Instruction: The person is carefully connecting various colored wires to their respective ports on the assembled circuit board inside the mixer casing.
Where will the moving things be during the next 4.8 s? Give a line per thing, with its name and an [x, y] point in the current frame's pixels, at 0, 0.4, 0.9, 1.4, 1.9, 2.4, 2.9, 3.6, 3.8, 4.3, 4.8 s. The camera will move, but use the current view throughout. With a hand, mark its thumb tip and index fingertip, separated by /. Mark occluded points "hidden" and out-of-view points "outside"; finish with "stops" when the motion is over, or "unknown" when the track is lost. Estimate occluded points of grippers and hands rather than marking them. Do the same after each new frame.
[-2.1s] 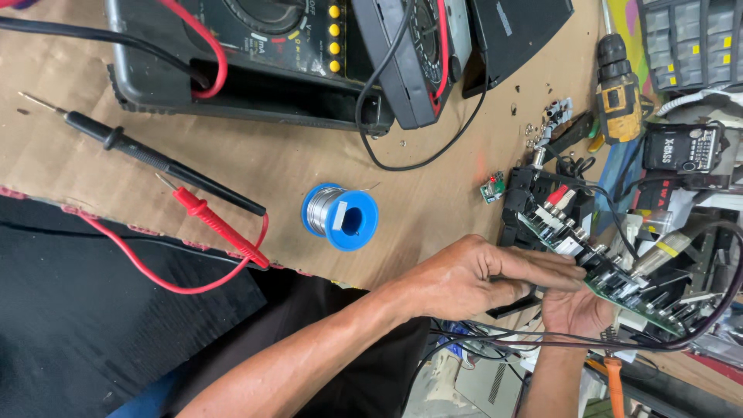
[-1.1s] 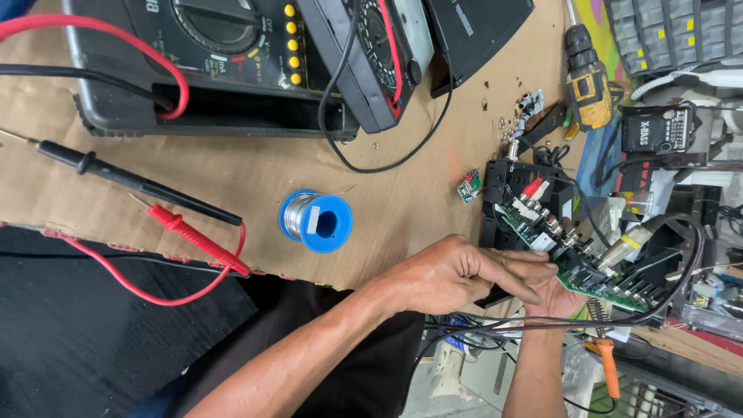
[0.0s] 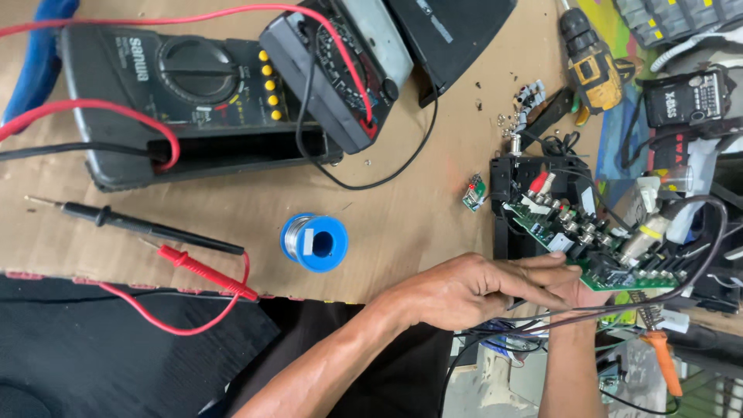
green mixer circuit board: [586, 246] [583, 238] [589, 241] [598, 244] [595, 250] [621, 297] [578, 317] [542, 313] [529, 309] [505, 312] [491, 310]
left hand: [503, 302]/[566, 311] [514, 310]/[584, 312] [518, 317]/[588, 326] [532, 322]/[598, 326] [540, 315]/[605, 301] [563, 333]/[548, 288] [487, 282]/[472, 260] [458, 274]/[442, 247] [446, 265]/[433, 242] [425, 249]/[417, 222] [423, 245]/[411, 219]
right hand: [603, 261]/[564, 229] [605, 248]/[572, 227] [597, 240]/[572, 230] [590, 246]/[576, 229] [594, 254]/[585, 245] [621, 290]/[618, 253] [628, 351]/[633, 323] [585, 348]/[628, 311] [570, 354]/[611, 315] [551, 384]/[583, 330] [528, 382]/[567, 335]

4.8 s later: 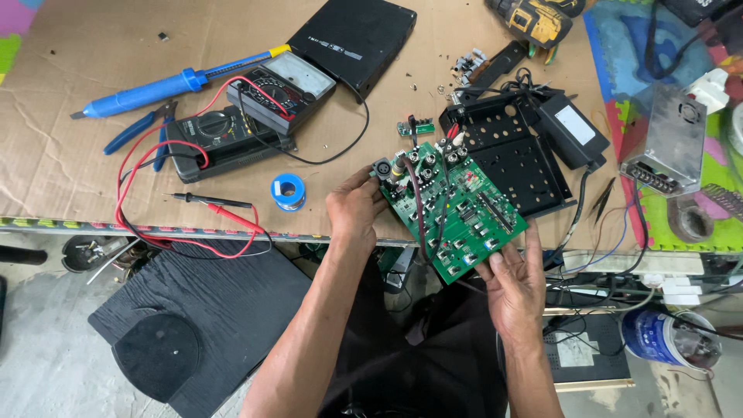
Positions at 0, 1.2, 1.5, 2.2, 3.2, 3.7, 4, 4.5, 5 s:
green mixer circuit board: [449, 211] [446, 209] [444, 209] [441, 207] [442, 209] [437, 208] stops
left hand: [378, 177]/[372, 167] [376, 175]/[371, 163] [375, 173]/[370, 162] [377, 169]/[371, 159] [367, 171]/[365, 156] [373, 180]/[364, 157] [364, 177]/[368, 163] [394, 189]/[385, 153] [392, 173]/[385, 164]
right hand: [495, 259]/[533, 216] [489, 259]/[526, 220] [486, 259]/[527, 218] [481, 258]/[523, 224] [477, 268]/[519, 227] [465, 272]/[514, 231] [456, 276]/[508, 233] [469, 272]/[507, 234] [500, 214]/[496, 207]

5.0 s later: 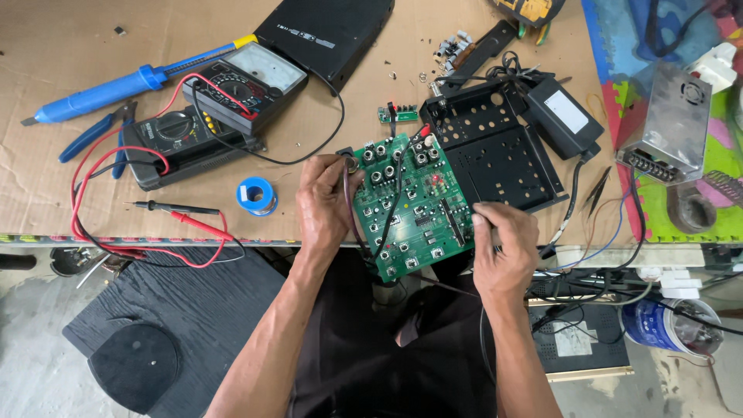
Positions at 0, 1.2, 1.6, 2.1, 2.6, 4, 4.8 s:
left hand: [364, 173]/[356, 163] [365, 169]/[353, 165] [365, 169]/[353, 166] [363, 169]/[352, 164] [376, 220]/[373, 204] [379, 213]/[365, 206] [379, 214]/[366, 206]
right hand: [478, 214]/[474, 207] [409, 207]/[416, 208] [415, 209]/[413, 205] [456, 216]/[460, 215] [420, 241]/[435, 237] [402, 196]/[416, 192] [409, 193]/[406, 189]

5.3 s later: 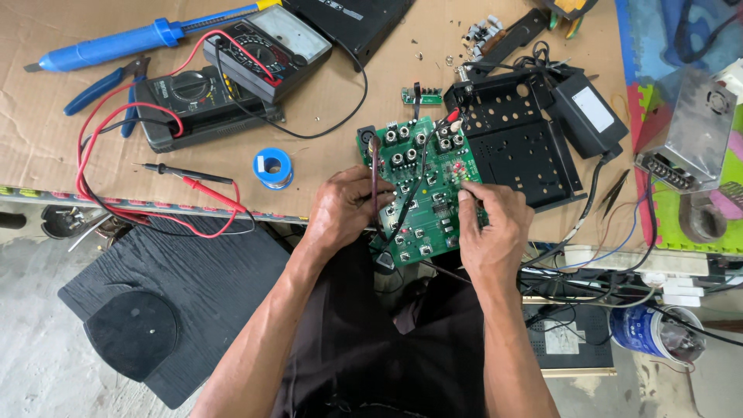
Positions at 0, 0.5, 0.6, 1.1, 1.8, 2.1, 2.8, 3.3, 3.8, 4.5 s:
right hand: [464, 194]/[461, 185] [465, 199]/[466, 196] [458, 210]/[464, 212] [439, 239]/[460, 243] [448, 220]/[456, 209] [436, 198]/[444, 197] [430, 175]/[437, 177] [426, 170]/[439, 184] [452, 159]/[465, 174] [450, 210]/[441, 207]

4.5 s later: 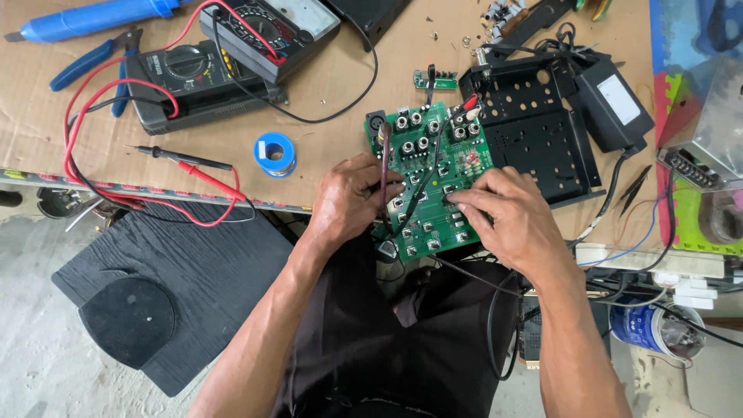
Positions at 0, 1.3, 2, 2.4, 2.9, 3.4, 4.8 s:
right hand: [462, 205]/[452, 201] [444, 169]/[447, 170] [460, 167]/[444, 159] [480, 165]/[478, 159] [482, 200]/[480, 193] [481, 186]/[481, 181] [480, 191]/[479, 186]

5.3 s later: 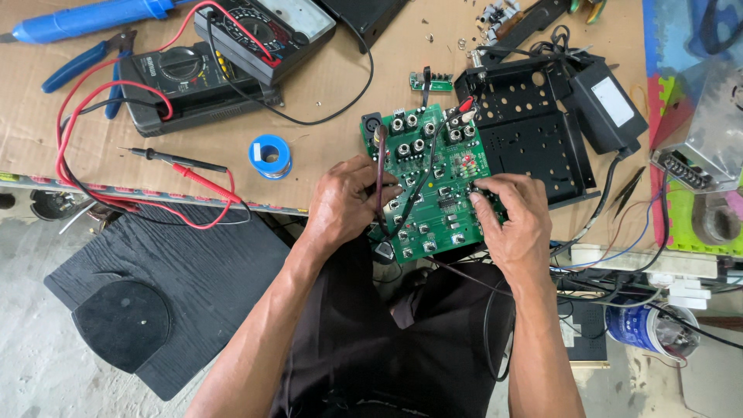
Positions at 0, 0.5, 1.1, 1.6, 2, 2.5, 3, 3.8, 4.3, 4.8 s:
right hand: [475, 192]/[477, 184] [391, 267]/[413, 252] [401, 256]/[408, 253] [401, 256]/[405, 252] [397, 247]/[413, 255] [396, 247]/[414, 242] [396, 230]/[408, 241] [400, 233]/[403, 239] [397, 230]/[408, 243] [398, 228]/[403, 237]

